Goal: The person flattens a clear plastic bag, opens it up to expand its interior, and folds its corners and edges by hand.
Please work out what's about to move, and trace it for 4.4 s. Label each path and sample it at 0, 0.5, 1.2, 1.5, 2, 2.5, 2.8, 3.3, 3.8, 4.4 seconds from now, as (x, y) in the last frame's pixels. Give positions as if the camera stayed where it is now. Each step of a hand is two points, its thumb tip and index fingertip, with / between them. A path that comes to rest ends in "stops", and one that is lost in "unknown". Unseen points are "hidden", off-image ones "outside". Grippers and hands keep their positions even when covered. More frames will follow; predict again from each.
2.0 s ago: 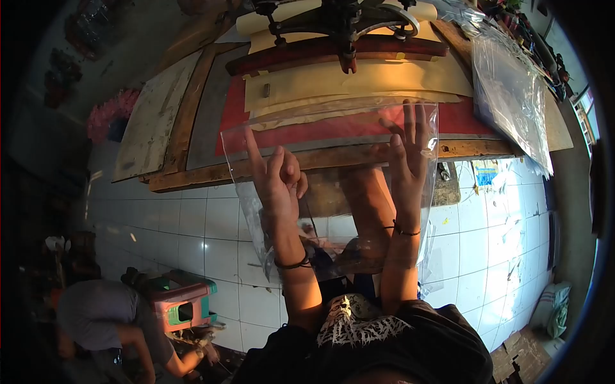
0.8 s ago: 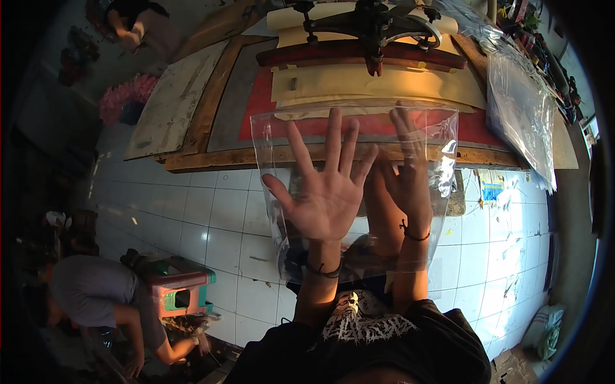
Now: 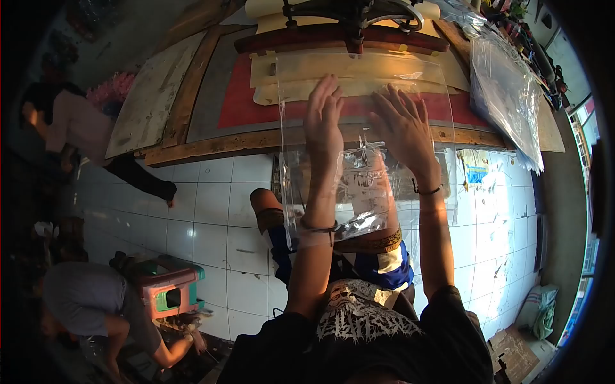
left hand: (326, 95)/(328, 74) (343, 113)/(322, 92) (341, 111)/(324, 90) (347, 131)/(343, 111) (350, 153)/(343, 125) stops
right hand: (374, 119)/(380, 94) (376, 115)/(380, 92) (399, 128)/(405, 110) (401, 127)/(403, 112) (381, 148)/(392, 120) (379, 148)/(391, 120) (379, 148)/(390, 119) (386, 150)/(391, 122) (383, 150)/(391, 121) (394, 148)/(391, 120)

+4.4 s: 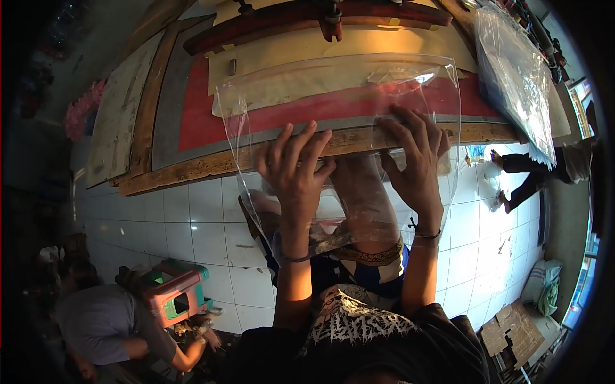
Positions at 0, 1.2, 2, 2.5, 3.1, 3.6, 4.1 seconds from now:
right hand: (389, 154)/(384, 122) (391, 156)/(388, 129) (391, 157)/(386, 129) (391, 157)/(386, 129) (388, 155)/(386, 129) (387, 158)/(388, 130) (387, 153)/(399, 116)

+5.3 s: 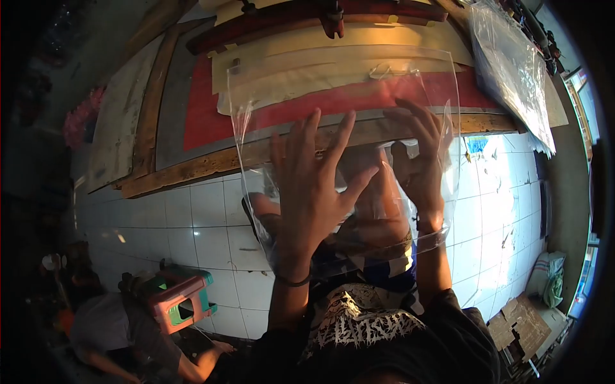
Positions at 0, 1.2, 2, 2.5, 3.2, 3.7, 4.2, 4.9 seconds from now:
clear plastic bag: (348, 154) (340, 150) (361, 166) (363, 162) (361, 160) (357, 154) (356, 157) (344, 152)
left hand: (367, 169)/(350, 117) (360, 256)/(365, 233) (353, 224)/(362, 224) (356, 222)/(368, 201) (368, 219)/(371, 202) (375, 212)/(372, 202) (350, 219)/(351, 210) (305, 259)/(255, 211)
right hand: (396, 145)/(389, 112) (389, 177)/(391, 147) (372, 232)/(375, 203) (378, 217)/(379, 202) (376, 213)/(378, 200) (384, 201)/(385, 188) (386, 206)/(368, 194) (428, 204)/(450, 168)

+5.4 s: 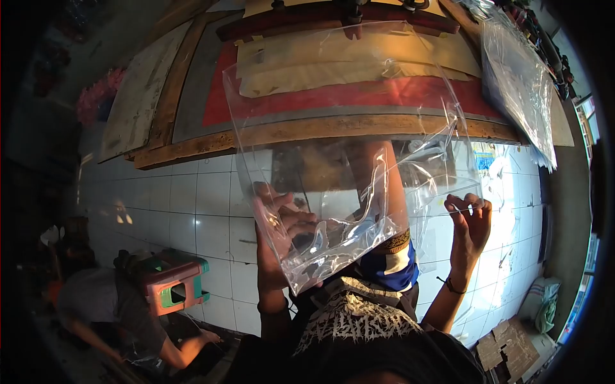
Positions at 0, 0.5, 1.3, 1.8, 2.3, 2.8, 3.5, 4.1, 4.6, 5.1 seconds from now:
clear plastic bag: (351, 149) (338, 142) (364, 160) (366, 158) (384, 167) (385, 169) (387, 181) (390, 177) (372, 153) (366, 169)
left hand: (304, 278)/(256, 193) (298, 234)/(281, 205) (316, 257)/(288, 217) (262, 213)/(256, 155) (295, 172)/(309, 151) (297, 163)/(300, 134) (305, 147)/(303, 123) (302, 181)/(333, 170) (273, 172)/(294, 161) (262, 179)/(283, 150)
right hand: (458, 215)/(469, 201) (382, 225)/(401, 180) (302, 208)/(293, 155) (321, 209)/(312, 154) (304, 159)/(307, 123) (333, 161)/(339, 118) (320, 237)/(316, 198) (314, 177)/(308, 138) (390, 163)/(401, 128) (290, 204)/(284, 156)

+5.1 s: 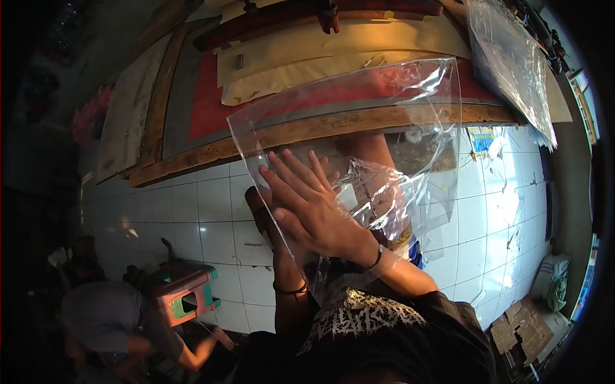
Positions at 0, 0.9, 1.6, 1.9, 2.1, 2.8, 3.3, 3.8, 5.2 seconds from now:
clear plastic bag: (356, 168) (343, 166) (348, 173) (346, 169) (344, 169) (350, 161) (385, 156) (378, 189) (247, 168)
left hand: (250, 189)/(271, 156) (273, 196)/(282, 166) (252, 199)/(264, 170) (272, 193)/(281, 164) (271, 193)/(283, 163) (280, 191)/(279, 161) (225, 202)/(230, 168) (221, 126)/(276, 92) (93, 159)/(116, 145)
right hand: (279, 211)/(268, 164) (346, 202)/(349, 161) (442, 200)/(457, 150) (354, 201)/(362, 153) (342, 200)/(338, 161) (353, 155)/(359, 119) (423, 148)/(454, 101) (351, 264)/(295, 252) (398, 144)/(390, 102)

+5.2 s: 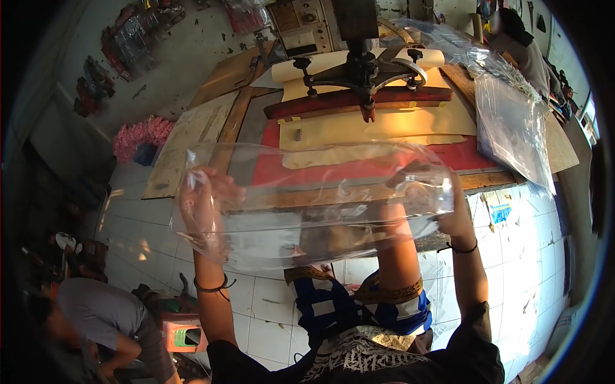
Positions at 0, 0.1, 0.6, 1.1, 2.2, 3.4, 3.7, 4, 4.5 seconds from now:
clear plastic bag: (315, 204) (309, 204) (304, 226) (302, 230) (298, 209) (346, 233) (338, 255) (315, 277) (325, 269)
left hand: (200, 170)/(212, 168) (196, 177)/(211, 176) (190, 197)/(204, 193) (192, 213)/(200, 210) (193, 179)/(203, 175) (158, 220)/(178, 199) (184, 198)/(239, 141) (196, 175)/(239, 132) (297, 133)/(336, 118)
right hand: (403, 197)/(400, 173) (407, 180)/(413, 166) (392, 176)/(396, 158) (398, 177)/(403, 167) (389, 192)/(387, 177) (537, 125)/(483, 111) (415, 85)/(354, 102) (276, 130)/(257, 167) (342, 89)/(313, 125)

